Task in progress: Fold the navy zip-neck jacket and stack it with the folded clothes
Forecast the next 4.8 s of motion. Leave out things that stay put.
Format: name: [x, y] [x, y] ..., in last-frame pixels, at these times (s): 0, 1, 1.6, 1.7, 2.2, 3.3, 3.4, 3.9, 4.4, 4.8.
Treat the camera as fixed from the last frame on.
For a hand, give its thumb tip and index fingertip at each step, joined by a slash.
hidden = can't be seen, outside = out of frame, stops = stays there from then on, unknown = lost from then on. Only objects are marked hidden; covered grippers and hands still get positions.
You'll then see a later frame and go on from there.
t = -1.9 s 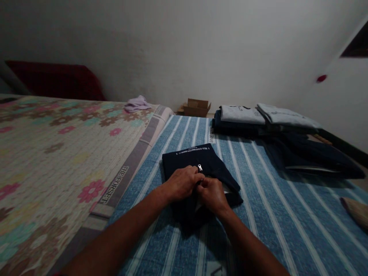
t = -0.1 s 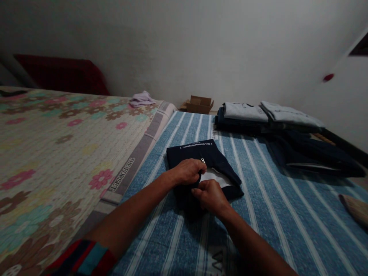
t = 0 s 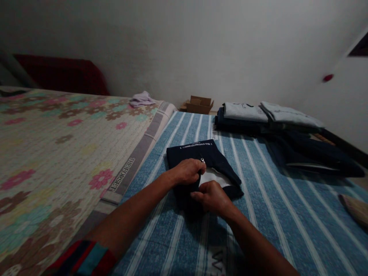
left hand: [195, 175]/[203, 176] [186, 204]/[185, 205] [194, 208]/[194, 212] [194, 208]/[193, 213] [193, 206]/[193, 210] [195, 208]/[193, 211] [195, 207]/[192, 210] [195, 205]/[193, 203] [197, 204]/[195, 202] [194, 204]/[194, 207]
right hand: [194, 196]/[200, 203] [194, 203]/[201, 206] [195, 200]/[200, 204] [196, 200]/[201, 205] [195, 199]/[200, 203] [196, 211]/[197, 203] [197, 212]/[196, 205] [200, 209]/[195, 206] [200, 208]/[199, 207] [199, 207]/[202, 208]

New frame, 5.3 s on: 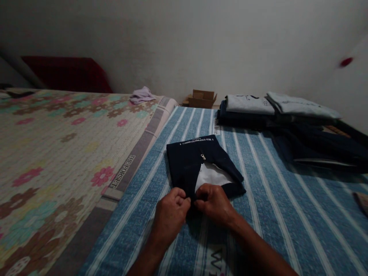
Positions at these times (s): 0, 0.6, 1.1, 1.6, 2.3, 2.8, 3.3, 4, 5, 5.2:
left hand: [190, 198]/[187, 199] [188, 189]/[186, 182] [192, 196]/[203, 195] [192, 202]/[198, 200] [188, 200]/[191, 203] [190, 198]/[193, 204] [196, 201]/[196, 208] [195, 207]/[196, 211] [199, 198]/[198, 201] [199, 195]/[196, 198]
right hand: [199, 203]/[198, 203] [198, 205]/[199, 205] [200, 206]/[201, 206] [201, 204]/[202, 205] [203, 209]/[198, 200] [205, 203]/[203, 207] [205, 202]/[202, 206] [212, 196]/[211, 198] [212, 192]/[210, 196] [212, 190]/[211, 193]

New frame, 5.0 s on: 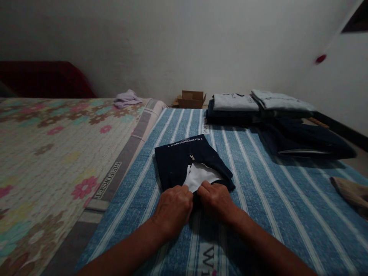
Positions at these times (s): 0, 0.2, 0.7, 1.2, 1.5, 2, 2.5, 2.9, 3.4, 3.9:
left hand: [189, 201]/[188, 204] [189, 198]/[187, 200] [189, 195]/[188, 199] [197, 200]/[192, 200] [201, 193]/[203, 197] [201, 189]/[202, 197] [202, 191]/[205, 195] [214, 188]/[214, 194] [215, 188]/[215, 194] [217, 192]/[218, 192]
right hand: [202, 193]/[200, 198] [202, 191]/[202, 194] [207, 187]/[208, 190] [208, 189]/[209, 192] [208, 188]/[209, 194] [220, 187]/[216, 187] [222, 185]/[219, 188] [222, 190]/[221, 193] [224, 191]/[221, 193] [234, 189]/[227, 188]

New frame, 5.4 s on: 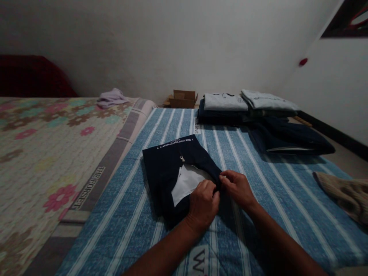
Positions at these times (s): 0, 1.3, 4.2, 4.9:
left hand: [215, 192]/[217, 192] [213, 187]/[212, 192] [217, 183]/[211, 181] [216, 183]/[212, 180]

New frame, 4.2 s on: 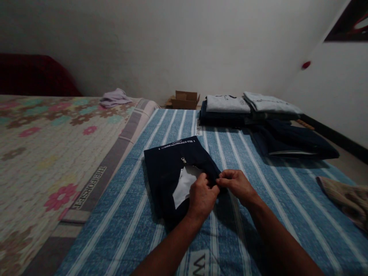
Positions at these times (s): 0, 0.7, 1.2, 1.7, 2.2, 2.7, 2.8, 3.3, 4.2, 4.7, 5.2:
right hand: [217, 182]/[220, 184] [219, 180]/[221, 178] [213, 178]/[216, 181] [213, 174]/[216, 175] [212, 173]/[215, 168] [211, 175]/[211, 176] [209, 176]/[211, 176] [214, 178]/[211, 179] [214, 184]/[212, 187] [217, 188]/[213, 192] [207, 185]/[204, 179]

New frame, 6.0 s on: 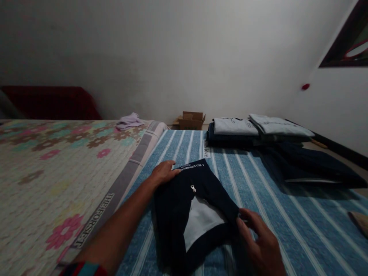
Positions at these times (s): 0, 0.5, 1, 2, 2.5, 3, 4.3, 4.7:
navy zip-neck jacket: [194, 204] [192, 206] [193, 208] [195, 198] [216, 211] [215, 210] [214, 215] [214, 215]
left hand: [181, 170]/[177, 165] [184, 172]/[178, 177] [184, 173]/[176, 177] [169, 189]/[167, 194] unknown
right hand: [237, 222]/[237, 212] [228, 241]/[223, 246] [206, 235]/[212, 252] [241, 201]/[237, 200] [227, 170]/[224, 169] [228, 172]/[236, 177] [235, 202]/[233, 198] [228, 215]/[233, 197]

